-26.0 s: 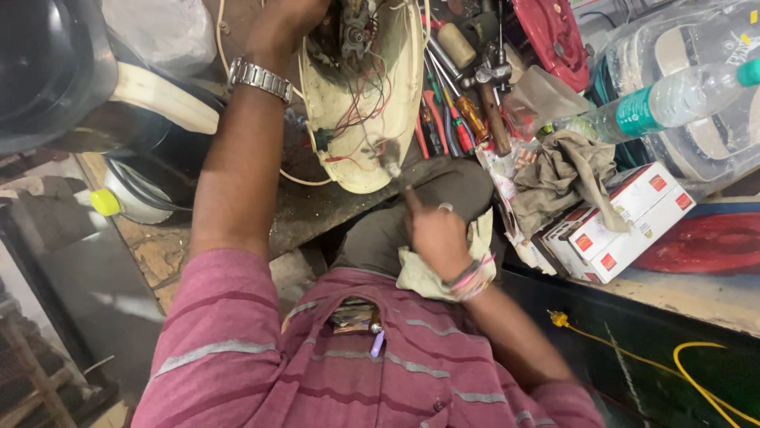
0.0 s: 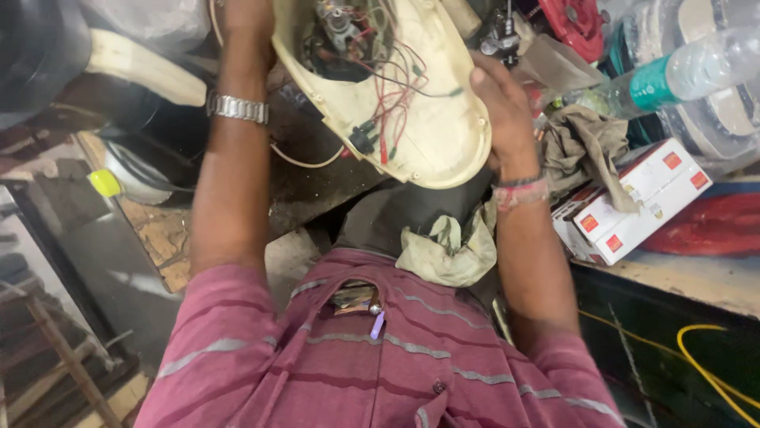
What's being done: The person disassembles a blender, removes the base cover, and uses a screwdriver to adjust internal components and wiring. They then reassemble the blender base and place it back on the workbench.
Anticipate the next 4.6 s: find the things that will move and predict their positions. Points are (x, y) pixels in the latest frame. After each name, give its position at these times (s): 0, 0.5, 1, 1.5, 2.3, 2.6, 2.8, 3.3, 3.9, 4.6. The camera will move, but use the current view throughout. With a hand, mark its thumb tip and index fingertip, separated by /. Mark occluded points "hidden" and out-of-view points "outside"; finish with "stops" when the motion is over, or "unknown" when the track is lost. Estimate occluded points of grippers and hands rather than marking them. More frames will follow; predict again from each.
cream blender base with motor and wiring: (382, 74) (370, 84) (374, 23) (324, 18) (306, 54) (306, 56) (339, 58) (526, 4) (403, 80) (360, 127)
right hand: (474, 78)/(465, 60) (425, 111)/(405, 103) (364, 79)/(358, 75) (399, 45)/(406, 14) (328, 77)/outside (346, 90)/outside (407, 103)/outside (377, 118)/(448, 43) (382, 135)/(389, 108) (436, 174)/(423, 141)

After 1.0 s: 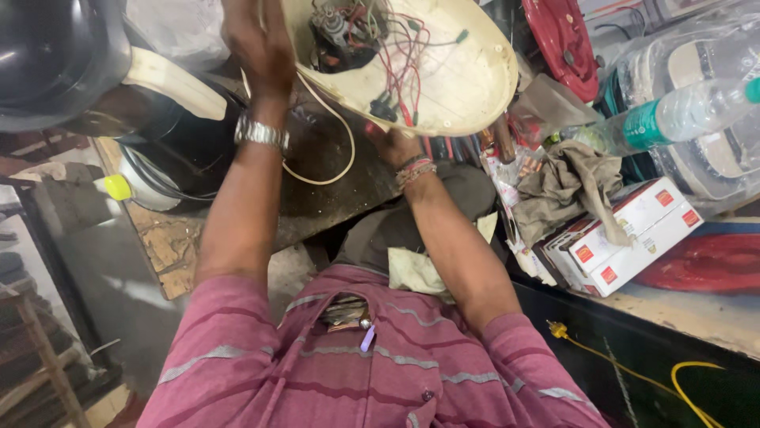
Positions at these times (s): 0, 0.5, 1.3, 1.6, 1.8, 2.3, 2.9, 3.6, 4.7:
cream blender base with motor and wiring: (398, 57) (353, 50) (331, 79) (331, 81) (362, 87) (541, 61) (420, 114) (375, 152) (371, 156)
orange-handled screwdriver: (471, 126) (471, 126) (471, 126) (471, 126) (471, 126) (471, 126) (471, 126) (471, 126) (478, 103)
left hand: outside (259, 13)/outside (293, 90)/(318, 74) (295, 97)/(317, 86) (317, 72)/(328, 63) (444, 90)/(438, 49) (367, 137)/(359, 135) (326, 50)/(335, 32) (296, 81)/(326, 79)
right hand: (381, 105)/(376, 101) (419, 82)/(429, 54) (351, 105)/outside (365, 117)/(397, 13) (421, 135)/(466, 32) (391, 145)/(465, 84) (393, 161)/(403, 137) (442, 205)/(432, 172) (489, 119)/(488, 107)

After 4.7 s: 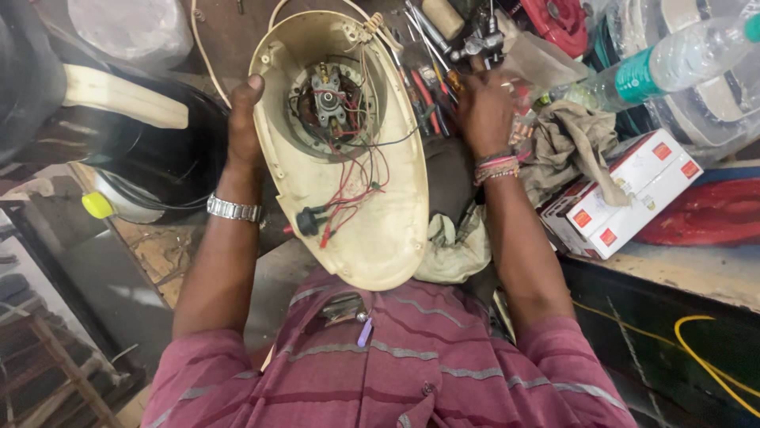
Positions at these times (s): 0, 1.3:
orange-handled screwdriver: (451, 77) (382, 39)
left hand: (251, 78)/(285, 71) (247, 65)/(286, 54)
right hand: (466, 91)/(465, 79) (400, 41)/outside

